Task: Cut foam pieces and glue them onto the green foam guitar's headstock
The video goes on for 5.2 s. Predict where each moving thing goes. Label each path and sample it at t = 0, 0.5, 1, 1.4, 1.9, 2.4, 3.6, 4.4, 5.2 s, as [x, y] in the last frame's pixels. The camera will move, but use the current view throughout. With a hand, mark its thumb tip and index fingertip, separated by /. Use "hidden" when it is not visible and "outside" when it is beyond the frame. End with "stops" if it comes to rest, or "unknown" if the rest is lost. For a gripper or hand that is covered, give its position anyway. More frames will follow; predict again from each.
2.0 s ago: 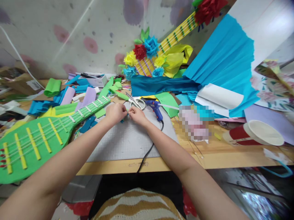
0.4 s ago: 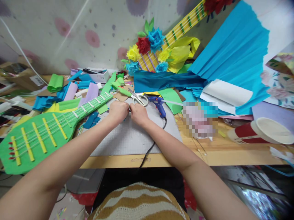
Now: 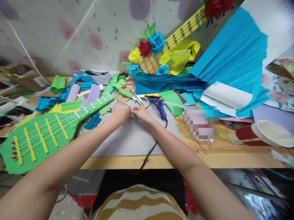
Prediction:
green headstock piece with blue pegs: [132, 114] [132, 114] [129, 112] [130, 111] [130, 112] [130, 112] [128, 115] [125, 117] [125, 114]
left hand: [128, 111]/[126, 112] [129, 111]/[128, 112] [126, 109]/[124, 110] [128, 109]/[126, 110] [128, 111]/[127, 113] [126, 111]/[129, 110] [121, 110]/[119, 98] [121, 111]/[124, 104] [109, 106]/[103, 94]
right hand: [132, 112]/[132, 114] [132, 113]/[132, 114] [131, 113]/[133, 116] [133, 114]/[134, 117] [133, 113]/[133, 117] [134, 113]/[136, 116] [139, 110]/[138, 107] [135, 110]/[137, 112] [130, 110]/[133, 100]

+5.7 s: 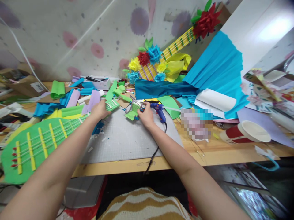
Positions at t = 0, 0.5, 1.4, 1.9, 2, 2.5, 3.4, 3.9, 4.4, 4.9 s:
green foam guitar: [63, 131] [63, 133] [62, 140] [64, 139] [64, 139] [69, 139] [69, 138] [69, 139] [69, 138] [63, 141]
green headstock piece with blue pegs: [133, 112] [130, 112] [128, 112] [127, 112] [127, 112] [129, 112] [133, 110] [133, 112] [134, 113] [131, 115]
left hand: [112, 112]/[107, 100] [114, 118]/[113, 106] [115, 125]/[115, 112] [117, 124]/[115, 111] [117, 125]/[115, 111] [120, 122]/[117, 109] [120, 122]/[119, 111] [125, 122]/[122, 109] [129, 122]/[124, 107] [124, 124]/[120, 108]
right hand: [139, 110]/[143, 103] [135, 111]/[141, 103] [131, 113]/[131, 108] [131, 113]/[129, 110] [131, 113]/[128, 110] [132, 116]/[129, 109] [141, 118]/[140, 108] [137, 118]/[139, 109] [138, 118]/[140, 109] [138, 113]/[137, 111]

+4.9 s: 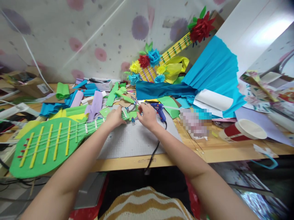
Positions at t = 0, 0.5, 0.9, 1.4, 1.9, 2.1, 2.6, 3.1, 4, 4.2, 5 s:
green foam guitar: [68, 137] [69, 137] [69, 138] [71, 137] [75, 136] [74, 137] [75, 137] [75, 136] [75, 136] [75, 137] [72, 136]
left hand: [126, 123]/[122, 108] [124, 122]/[120, 109] [124, 123]/[121, 109] [127, 123]/[123, 109] [129, 122]/[125, 109] [129, 122]/[125, 110] [129, 120]/[125, 109] [129, 120]/[127, 109] [132, 120]/[128, 107] [131, 120]/[127, 106] [128, 119]/[125, 108]
right hand: [139, 112]/[138, 110] [128, 112]/[129, 106] [128, 111]/[128, 106] [131, 112]/[130, 106] [129, 111]/[128, 106] [132, 110]/[130, 107] [135, 120]/[134, 113] [135, 120]/[134, 112] [134, 120]/[132, 112] [134, 120]/[131, 113] [146, 113]/[144, 109]

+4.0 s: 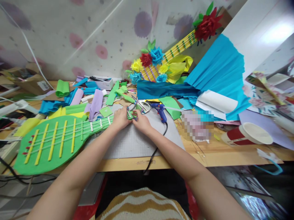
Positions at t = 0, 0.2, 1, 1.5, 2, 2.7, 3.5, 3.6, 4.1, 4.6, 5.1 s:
green foam guitar: [73, 136] [74, 136] [71, 136] [66, 137] [66, 138] [75, 133] stops
white-handled scissors: [141, 106] [141, 106] [140, 105] [136, 101] [129, 93] [128, 96] stops
left hand: [131, 120]/[128, 107] [131, 120]/[127, 106] [127, 119]/[125, 108] [125, 121]/[122, 109] [125, 121]/[123, 110] [130, 120]/[129, 108] stops
right hand: [134, 120]/[132, 112] [133, 120]/[131, 113] [147, 113]/[145, 109] [143, 107]/[142, 105] [135, 98]/[132, 96] [143, 111]/[142, 107] [139, 118]/[143, 107] [139, 118]/[144, 105] [135, 122]/[131, 111] stops

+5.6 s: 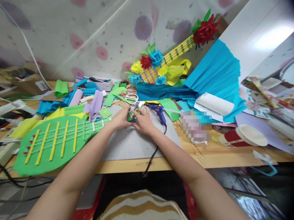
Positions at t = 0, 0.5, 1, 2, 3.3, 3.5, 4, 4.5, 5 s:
blue hot glue gun: [159, 110] [159, 110] [159, 110] [161, 106] [142, 97] [143, 98] [138, 101] [136, 102] [135, 103]
right hand: [135, 123]/[131, 111] [135, 123]/[130, 112] [152, 119]/[151, 114] [157, 109]/[159, 111] [140, 103]/[145, 104] [142, 104]/[148, 107] [137, 107]/[144, 108] [135, 110]/[141, 107] [135, 111]/[142, 108]

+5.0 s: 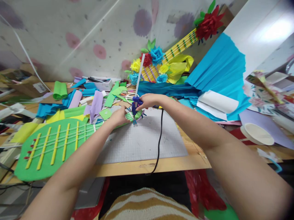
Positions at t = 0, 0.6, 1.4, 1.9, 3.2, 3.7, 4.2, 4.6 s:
blue hot glue gun: [136, 103] [136, 102] [135, 102] [135, 101] [134, 100] [138, 97] [157, 89] [160, 102]
right hand: [136, 111]/[143, 109] [136, 110]/[143, 107] [136, 110]/[142, 106] [135, 108]/[141, 104] [133, 108]/[138, 102] [137, 104]/[140, 101] [153, 93]/[152, 98] [156, 104]/[158, 105]

